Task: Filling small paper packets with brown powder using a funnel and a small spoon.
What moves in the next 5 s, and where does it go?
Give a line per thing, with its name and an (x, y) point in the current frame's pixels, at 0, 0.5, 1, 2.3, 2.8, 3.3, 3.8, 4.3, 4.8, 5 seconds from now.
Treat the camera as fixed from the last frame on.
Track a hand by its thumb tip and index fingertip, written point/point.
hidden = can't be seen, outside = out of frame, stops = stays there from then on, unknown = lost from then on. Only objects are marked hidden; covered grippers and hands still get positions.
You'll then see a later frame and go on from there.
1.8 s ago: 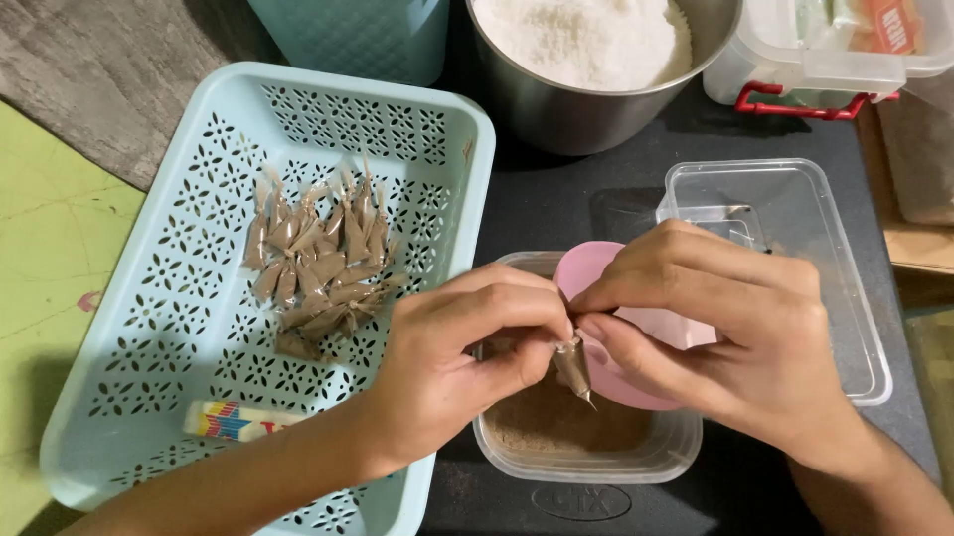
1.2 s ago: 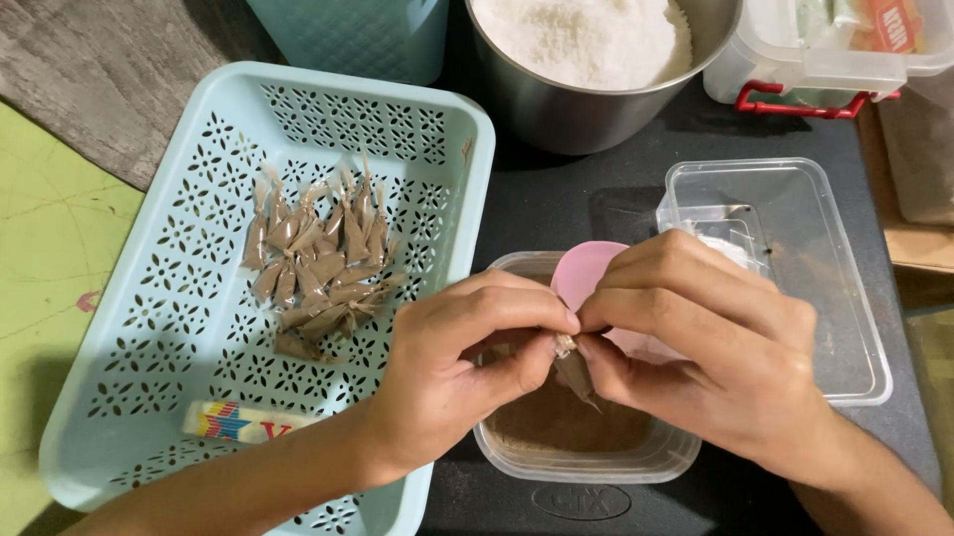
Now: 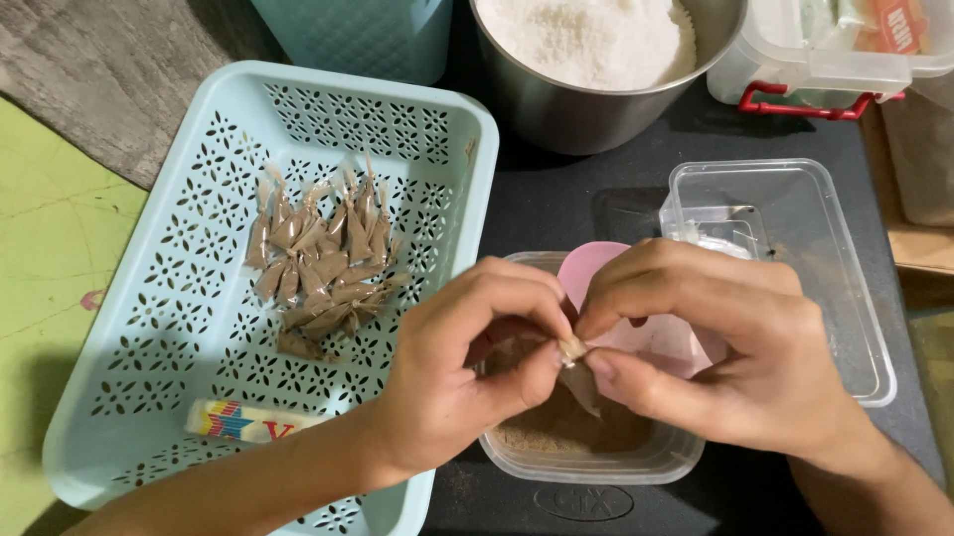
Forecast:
small clear packet of brown powder: (580, 381) (581, 350) (586, 373) (574, 361) (585, 366) (580, 350) (572, 349) (562, 348) (580, 349) (580, 333)
left hand: (564, 341)/(563, 332) (564, 324)/(566, 305) (570, 354)/(574, 330) (572, 345)/(572, 358) (575, 352)/(579, 358) (563, 340)/(563, 347) (561, 340)/(572, 297) (560, 327)/(609, 309) (572, 343)/(573, 370) (566, 335)/(575, 364)
right hand: (586, 359)/(590, 335) (589, 309)/(592, 307) (590, 337)/(594, 334) (600, 357)/(592, 334) (584, 356)/(599, 349) (578, 367)/(589, 339) (630, 297)/(631, 301) (588, 312)/(591, 305) (606, 312)/(608, 301) (593, 339)/(600, 296)

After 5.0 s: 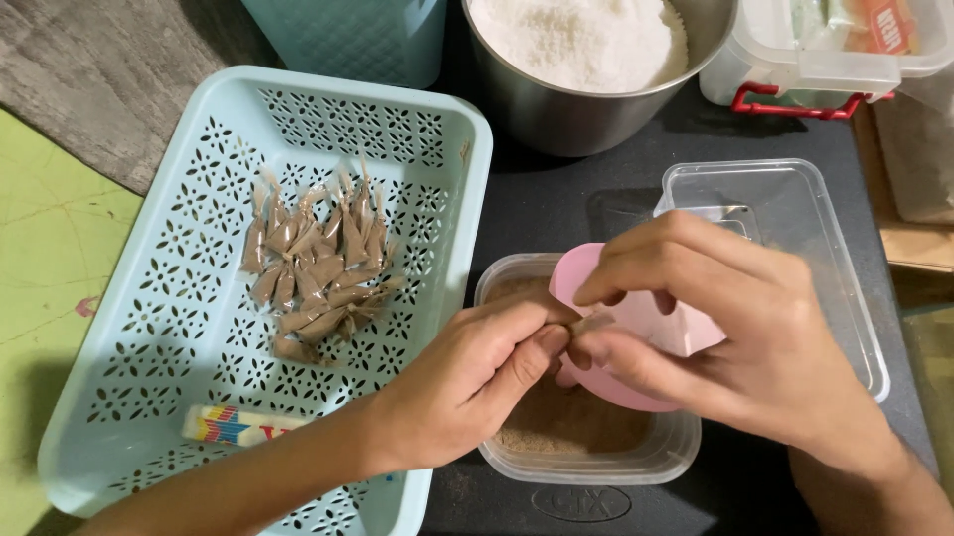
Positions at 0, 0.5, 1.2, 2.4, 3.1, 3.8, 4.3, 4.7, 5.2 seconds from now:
small clear packet of brown powder: (574, 335) (557, 325) (540, 295) (336, 187) stops
empty clear plastic packet: hidden hidden hidden hidden hidden (708, 261) (714, 263) (612, 426) (558, 341)
left hand: (559, 337)/(569, 366) (543, 327)/(593, 314) (524, 327)/(580, 286) (534, 351)/(571, 360) (560, 382)/(582, 335) (558, 384)/(582, 342) (557, 370)/(578, 323) (572, 401)/(579, 288) (541, 326)/(569, 323)
right hand: (586, 341)/(592, 298) (589, 293)/(598, 307) (623, 260)/(622, 280) (729, 285)/(674, 303) (694, 281)/(693, 258) (725, 242)/(708, 234) (750, 240)/(724, 233) (644, 359)/(619, 358) (595, 320)/(585, 330)

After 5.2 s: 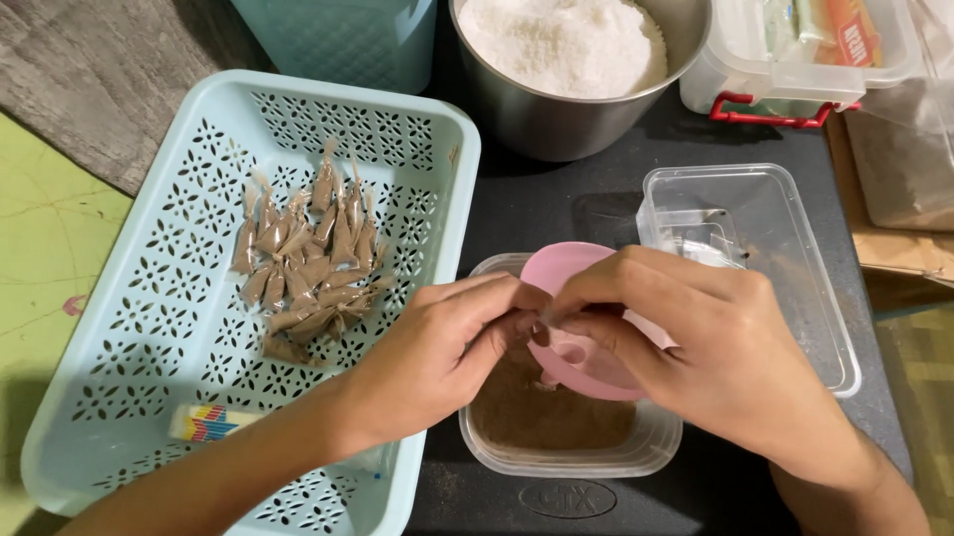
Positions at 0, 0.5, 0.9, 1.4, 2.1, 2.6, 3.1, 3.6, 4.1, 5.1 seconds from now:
empty clear plastic packet: (538, 331) (529, 327) (534, 334) (529, 341) (538, 330) (534, 333) (528, 337) (542, 328) (534, 318) (543, 305)
left hand: (522, 317)/(549, 314) (494, 318)/(530, 316) (527, 325)/(539, 331) (493, 332)/(536, 332) (535, 326)/(540, 336) (530, 328)/(542, 323) (533, 330)/(516, 347) (542, 334)/(535, 339) (528, 326)/(528, 354) (534, 325)/(528, 371)
right hand: (573, 309)/(563, 318) (557, 301)/(545, 294) (564, 303)/(542, 307) (540, 319)/(530, 316) (575, 305)/(566, 321) (568, 307)/(541, 305) (531, 345)/(557, 346) (556, 303)/(560, 298) (562, 318)/(554, 297) (568, 318)/(551, 272)

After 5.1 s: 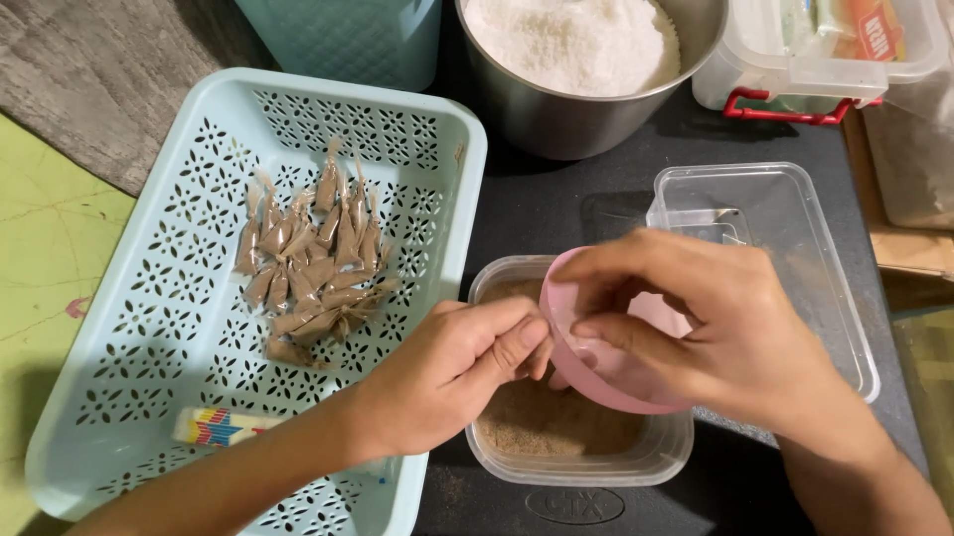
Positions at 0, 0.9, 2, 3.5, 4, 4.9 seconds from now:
empty clear plastic packet: (555, 313) (558, 317) (558, 334) (542, 326) (543, 351) (525, 320)
left hand: (544, 333)/(538, 379) (547, 342)/(551, 373) (552, 349)/(564, 351) (556, 348)/(566, 335) (558, 347)/(561, 334) (549, 324)/(525, 329)
right hand: (580, 326)/(563, 278) (562, 349)/(558, 294) (588, 311)/(577, 317) (559, 324)/(560, 281) (570, 299)/(549, 315) (562, 315)/(552, 304)

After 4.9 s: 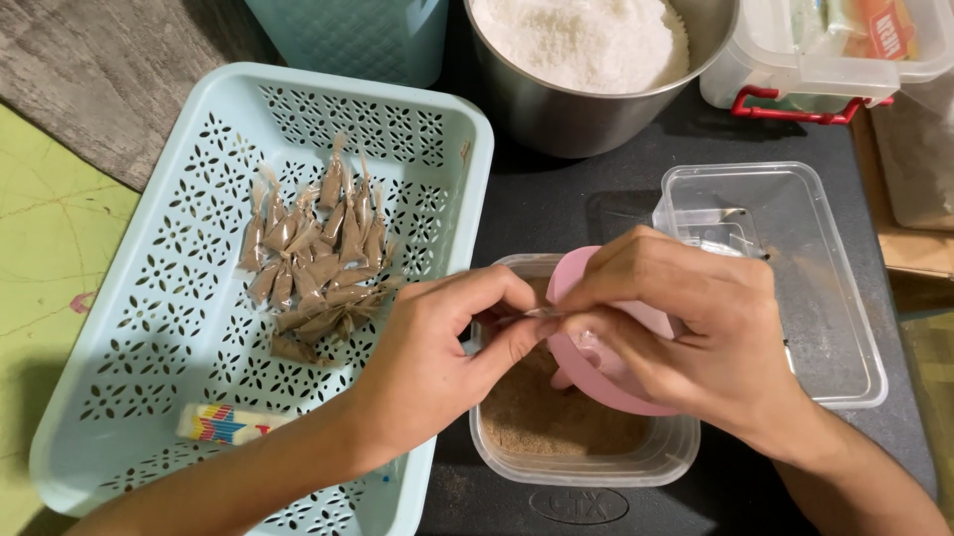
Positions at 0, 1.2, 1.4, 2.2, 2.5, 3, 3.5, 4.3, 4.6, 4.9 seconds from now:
empty clear plastic packet: (534, 319) (533, 357) (536, 360) (541, 348) (543, 337) (546, 322) (545, 338) (515, 323) (521, 336) (522, 337)
pink plastic funnel: (626, 328) (626, 328) (626, 328) (626, 328) (626, 328) (626, 328) (626, 328) (626, 328) (649, 283) (629, 289)
left hand: (557, 324)/(533, 328) (563, 335)/(546, 336) (573, 350)/(549, 349) (555, 335)/(567, 292) (557, 332)/(562, 301) (556, 336)/(573, 307) (550, 351)/(543, 339) (517, 336)/(499, 339) (518, 351)/(498, 348) (521, 354)/(504, 350)
right hand: (572, 315)/(561, 303) (570, 318)/(571, 300) (556, 336)/(591, 332) (571, 318)/(565, 303) (593, 313)/(588, 315) (588, 317)/(586, 323) (601, 328)/(587, 336) (596, 416)/(595, 365) (630, 378)/(648, 355) (624, 378)/(644, 366)

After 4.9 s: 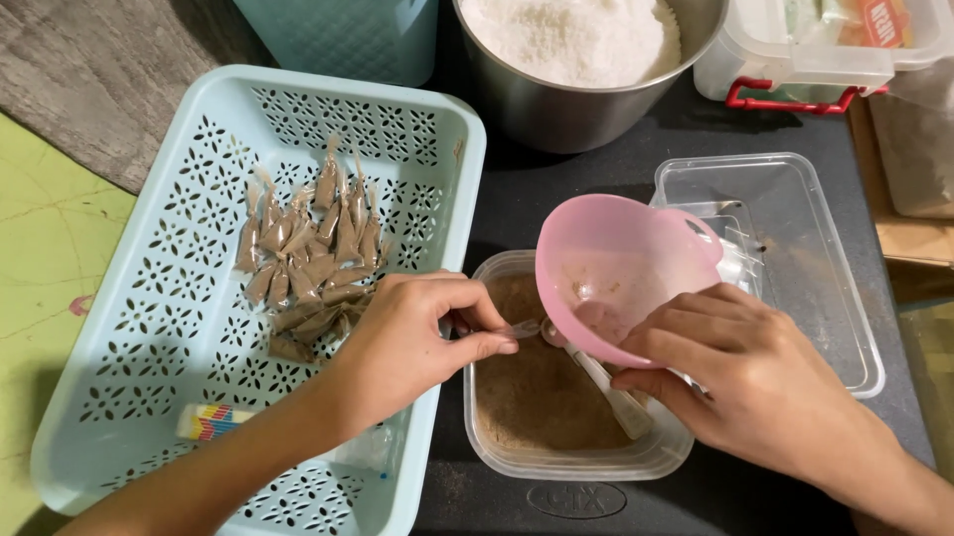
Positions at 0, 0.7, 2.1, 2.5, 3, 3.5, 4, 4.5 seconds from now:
pink plastic funnel: (622, 281) (710, 233) (688, 242) (684, 242) (700, 230) (695, 232) (687, 234) (720, 212)
left hand: (515, 347)/(498, 344) (517, 356)/(499, 341) (513, 342)/(495, 337) (513, 333)/(512, 322) (519, 348)/(520, 338) (521, 342)/(508, 336) (524, 352)/(518, 329) (520, 339)/(524, 317)
right hand: (617, 370)/(637, 357) (771, 338)/(768, 340) (738, 343)/(755, 334) (728, 345)/(754, 338) (750, 327)/(785, 352) (758, 314)/(789, 340) (744, 322)/(787, 346) (780, 299)/(795, 323)

